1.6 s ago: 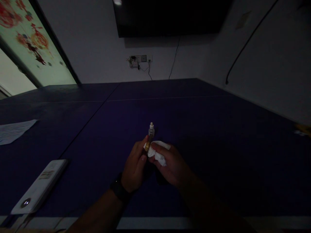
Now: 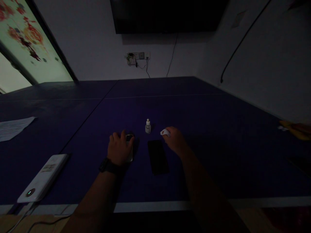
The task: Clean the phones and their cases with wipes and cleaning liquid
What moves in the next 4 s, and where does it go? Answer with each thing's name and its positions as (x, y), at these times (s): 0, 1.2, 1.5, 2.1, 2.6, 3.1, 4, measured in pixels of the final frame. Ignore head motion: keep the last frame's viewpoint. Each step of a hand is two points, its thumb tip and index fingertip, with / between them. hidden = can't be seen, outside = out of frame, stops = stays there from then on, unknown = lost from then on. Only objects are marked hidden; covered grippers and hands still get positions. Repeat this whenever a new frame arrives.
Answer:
blue smartphone: (157, 156) (154, 149) (154, 150) (150, 156) (150, 157) (150, 159) (147, 155)
white cleaning wipe: (165, 133) (165, 140) (166, 137) (162, 130) (152, 139) (151, 146) (154, 159)
right hand: (163, 134)/(162, 135) (159, 132)/(157, 133) (162, 131)/(162, 130) (165, 133)/(158, 129) (156, 141)/(148, 139) (155, 147)/(147, 145) (156, 158)/(149, 159)

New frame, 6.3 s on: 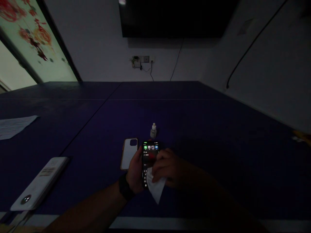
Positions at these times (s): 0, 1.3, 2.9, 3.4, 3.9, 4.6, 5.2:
white cleaning wipe: (155, 184) (151, 150) (156, 166) (153, 163) (165, 148) (153, 167) (150, 164)
right hand: (157, 180)/(152, 181) (159, 154)/(148, 151) (161, 168)/(148, 160) (162, 163)/(147, 154) (170, 148)/(158, 141) (161, 166)/(145, 156) (158, 169)/(143, 159)

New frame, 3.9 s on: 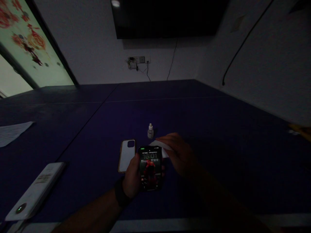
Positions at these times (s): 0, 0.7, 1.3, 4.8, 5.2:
blue smartphone: (151, 168) (143, 166) hidden (148, 173) (150, 180)
white cleaning wipe: (161, 148) (150, 168) (147, 164) (151, 186) (160, 178)
left hand: (139, 153)/(158, 160) (141, 148)/(149, 151) unknown
right hand: (166, 147)/(154, 141) (158, 166)/(141, 157) (155, 169)/(139, 160) (152, 174)/(142, 174) (162, 166)/(146, 161)

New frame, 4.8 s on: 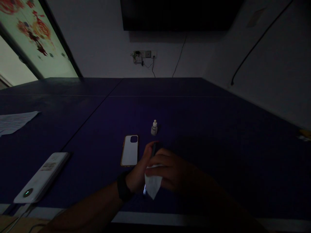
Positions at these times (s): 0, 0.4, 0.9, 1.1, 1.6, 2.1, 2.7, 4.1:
blue smartphone: (150, 168) (152, 175) (154, 176) (154, 177) (154, 163) (156, 165) (156, 165) (153, 164)
white cleaning wipe: (153, 181) (164, 174) (162, 165) (164, 185) (165, 148) (160, 145) (160, 145) (161, 150)
left hand: (151, 146)/(160, 151) (152, 163)/(159, 146) (151, 181)/(155, 145) (155, 172)/(157, 149) (149, 143)/(154, 143) (146, 144)/(162, 146) (146, 145)/(163, 153) (144, 144)/(159, 145)
right hand: (155, 170)/(145, 169) (165, 162)/(151, 157) (164, 162)/(150, 155) (173, 184)/(154, 173) (166, 152)/(154, 141) (163, 150)/(156, 141) (161, 142)/(158, 141) (163, 143)/(161, 145)

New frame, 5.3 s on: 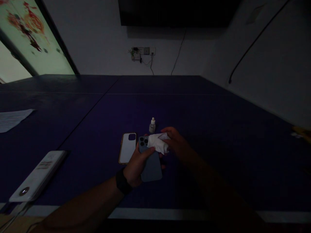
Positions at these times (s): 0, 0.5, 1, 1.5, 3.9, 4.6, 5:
white cleaning wipe: (158, 143) (156, 143) (155, 145) (169, 128) (145, 142) (152, 147) (143, 153)
left hand: (155, 147)/(147, 136) (153, 146)/(146, 136) (151, 144)/(149, 137) (146, 143)/(162, 150) (133, 138)/(149, 135) stops
right hand: (162, 139)/(161, 133) (163, 144)/(158, 136) (159, 147)/(155, 147) (171, 139)/(172, 139) (154, 153)/(144, 147) (160, 156)/(147, 153) (151, 161)/(138, 160)

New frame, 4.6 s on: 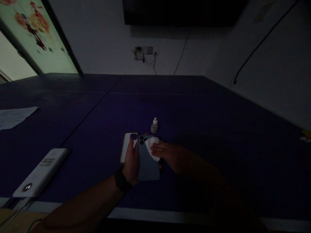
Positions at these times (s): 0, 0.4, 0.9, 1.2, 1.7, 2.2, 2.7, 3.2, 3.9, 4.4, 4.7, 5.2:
blue smartphone: (149, 158) (149, 157) (148, 157) (148, 156) (149, 156) (147, 155) (149, 157) (149, 156) (148, 157) (144, 153) stops
white cleaning wipe: (153, 148) (144, 153) (148, 147) (159, 144) (154, 145) (155, 153) (157, 140) (145, 145) (143, 157) (150, 167) (150, 166) (151, 160)
left hand: (134, 138)/(147, 135) (133, 137)/(149, 134) (133, 136)/(147, 133) (134, 136)/(148, 135) (136, 137)/(151, 135) (135, 136)/(148, 135) (137, 138)/(152, 139) (134, 137)/(150, 135) (133, 137)/(151, 139) (127, 136)/(145, 134) (130, 137)/(146, 135) (130, 135)/(145, 134)
right hand: (162, 157)/(148, 154) (152, 162)/(139, 160) (157, 158)/(145, 156) (168, 137)/(159, 132) (162, 138)/(157, 136) (165, 157)/(153, 149) (158, 143)/(161, 143) (147, 172)/(143, 147) (148, 183)/(139, 157) (154, 183)/(140, 170) (156, 181)/(140, 170) (159, 170)/(146, 166)

